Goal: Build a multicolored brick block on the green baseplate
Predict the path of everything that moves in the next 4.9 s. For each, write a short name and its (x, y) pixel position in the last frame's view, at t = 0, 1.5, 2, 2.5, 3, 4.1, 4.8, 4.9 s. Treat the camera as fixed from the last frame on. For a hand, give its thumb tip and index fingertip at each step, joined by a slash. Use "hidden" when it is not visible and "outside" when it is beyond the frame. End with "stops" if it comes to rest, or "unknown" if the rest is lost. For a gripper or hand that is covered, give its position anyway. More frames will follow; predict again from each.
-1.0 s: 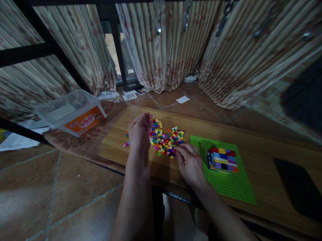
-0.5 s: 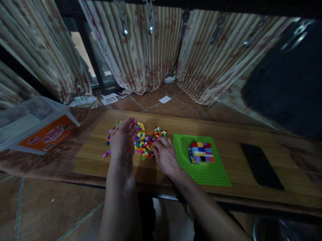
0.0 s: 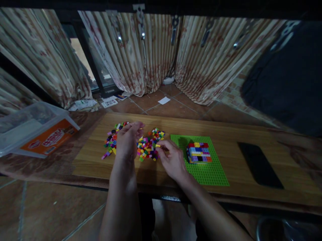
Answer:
small yellow brick: (158, 146) (161, 143) (183, 143) hidden hidden (199, 143) hidden hidden
left hand: (142, 124)/(141, 124) (138, 124)/(139, 125) (171, 132)/(173, 134) (194, 139)/(197, 139) (197, 142)/(201, 143) (196, 142)/(202, 143) (156, 119)/(156, 120) (143, 118)/(144, 119)
right hand: (159, 148)/(155, 147) (163, 144)/(158, 141) (186, 143)/(182, 140) (206, 144)/(202, 145) (206, 143)/(201, 147) (200, 143)/(200, 142) (232, 132)/(225, 134) (219, 138)/(214, 138)

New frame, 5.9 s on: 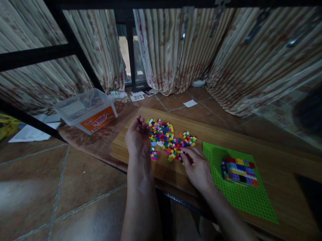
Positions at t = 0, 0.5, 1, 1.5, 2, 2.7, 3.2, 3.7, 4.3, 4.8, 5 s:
dark green brick: hidden hidden hidden hidden hidden (174, 139) (191, 134) (191, 139) (195, 137) (192, 137) (190, 138)
blue brick: hidden hidden hidden hidden hidden hidden (188, 138) (187, 143) (182, 134) (178, 134) (177, 135)
left hand: (139, 118)/(139, 118) (136, 119)/(135, 118) (130, 121)/(129, 119) (123, 122)/(123, 120) (125, 122)/(124, 121) (130, 121)/(129, 119) (189, 131)/(189, 138) (194, 139)/(191, 138) (184, 130)/(182, 131) (170, 138)/(175, 139) (182, 135)/(184, 138)
right hand: (184, 154)/(178, 149) (163, 149)/(165, 144) (176, 145)/(172, 143) (162, 129)/(160, 125) (178, 134)/(172, 132) (173, 139)/(172, 137) (191, 139)/(193, 133) (190, 141)/(189, 136) (198, 138)/(196, 133) (194, 140)/(194, 134) (192, 140)/(191, 135)

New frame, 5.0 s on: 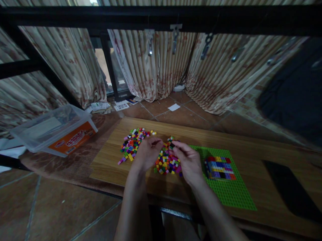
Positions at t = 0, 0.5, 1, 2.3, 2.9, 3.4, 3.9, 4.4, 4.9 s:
dark green brick: (172, 146) (189, 149) (208, 156) (217, 156) (217, 157) (216, 156) hidden hidden hidden
left hand: (164, 144)/(166, 146) (193, 150)/(190, 149) (211, 155)/(208, 154) (212, 154)/(216, 155) (209, 154)/(213, 155) (211, 152)/(215, 153) (212, 153)/(216, 156) (212, 153)/(216, 156) (212, 155)/(217, 159)
right hand: (173, 148)/(173, 142) (191, 153)/(186, 145) (206, 159)/(205, 146) (215, 159)/(211, 145) (215, 160)/(212, 146) (216, 161)/(213, 148) (218, 160)/(212, 151) (216, 159)/(211, 150) (218, 159)/(212, 153)

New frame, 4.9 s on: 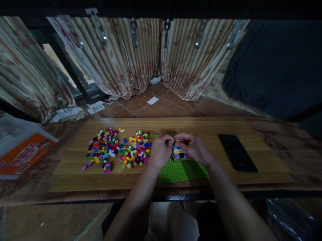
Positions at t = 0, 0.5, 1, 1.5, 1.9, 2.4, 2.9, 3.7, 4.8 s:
magenta-purple brick: hidden hidden hidden hidden hidden hidden hidden (148, 153) (174, 146)
left hand: (172, 140)/(177, 143) (173, 142)/(177, 142) (172, 141)/(176, 143) (145, 127)/(148, 128) (112, 127)/(114, 128) (111, 129)/(112, 130) (112, 128)/(114, 130) (125, 131)/(127, 133) (171, 144)/(173, 142)
right hand: (177, 144)/(173, 138) (176, 144)/(174, 143) (180, 141)/(178, 136) (211, 122)/(206, 125) (149, 156)/(143, 156) (151, 153)/(146, 152) (150, 152)/(146, 152) (147, 156)/(146, 154) (178, 146)/(174, 147)

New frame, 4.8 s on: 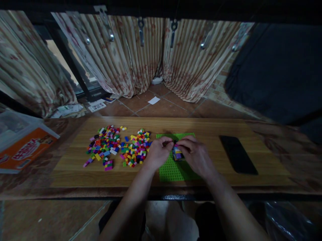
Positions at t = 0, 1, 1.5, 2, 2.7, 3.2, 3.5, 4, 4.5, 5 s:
small white and purple brick piece: hidden hidden hidden hidden hidden hidden hidden (149, 142) (149, 145) (152, 148)
left hand: (172, 144)/(174, 142) (177, 143)/(178, 142) (172, 137)/(174, 142) (133, 124)/(136, 127) (125, 127)/(128, 130) (127, 128)/(129, 130) (129, 128)/(131, 130) (149, 142)/(150, 142) (148, 143)/(150, 148) (142, 148)/(144, 152)
right hand: (179, 146)/(175, 146) (180, 142)/(179, 139) (186, 136)/(184, 134) (153, 154)/(146, 154) (142, 159)/(143, 156) (152, 162)/(137, 157) (146, 162)/(142, 157) (147, 148)/(148, 139) (146, 150)/(147, 144) (153, 151)/(150, 145)

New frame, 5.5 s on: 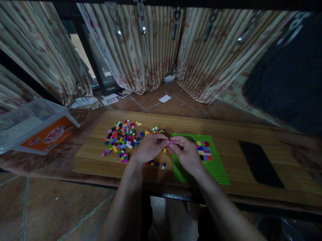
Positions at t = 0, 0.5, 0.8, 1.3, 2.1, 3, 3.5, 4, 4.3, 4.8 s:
bright pink brick: (172, 141) (172, 145) (194, 138) (200, 145) (197, 146) stops
small white and purple brick piece: (164, 166) (164, 166) (164, 166) (164, 166) (164, 166) (164, 166) (164, 166) (164, 166) (165, 167) (162, 159)
left hand: (168, 141)/(172, 144) (163, 145)/(166, 149) (160, 152)/(164, 155) (177, 143)/(178, 146) (196, 145)/(193, 151) (201, 144)/(194, 144) (186, 132)/(182, 138) (155, 123)/(153, 126) (147, 122)/(145, 125) (142, 123)/(141, 125)
right hand: (169, 144)/(168, 142) (171, 147)/(169, 145) (192, 141)/(194, 139) (205, 146)/(204, 146) (199, 148)/(198, 148) (198, 144)/(198, 139) (225, 133)/(221, 132) (169, 172)/(166, 166) (164, 170)/(163, 169) (166, 153)/(162, 150)

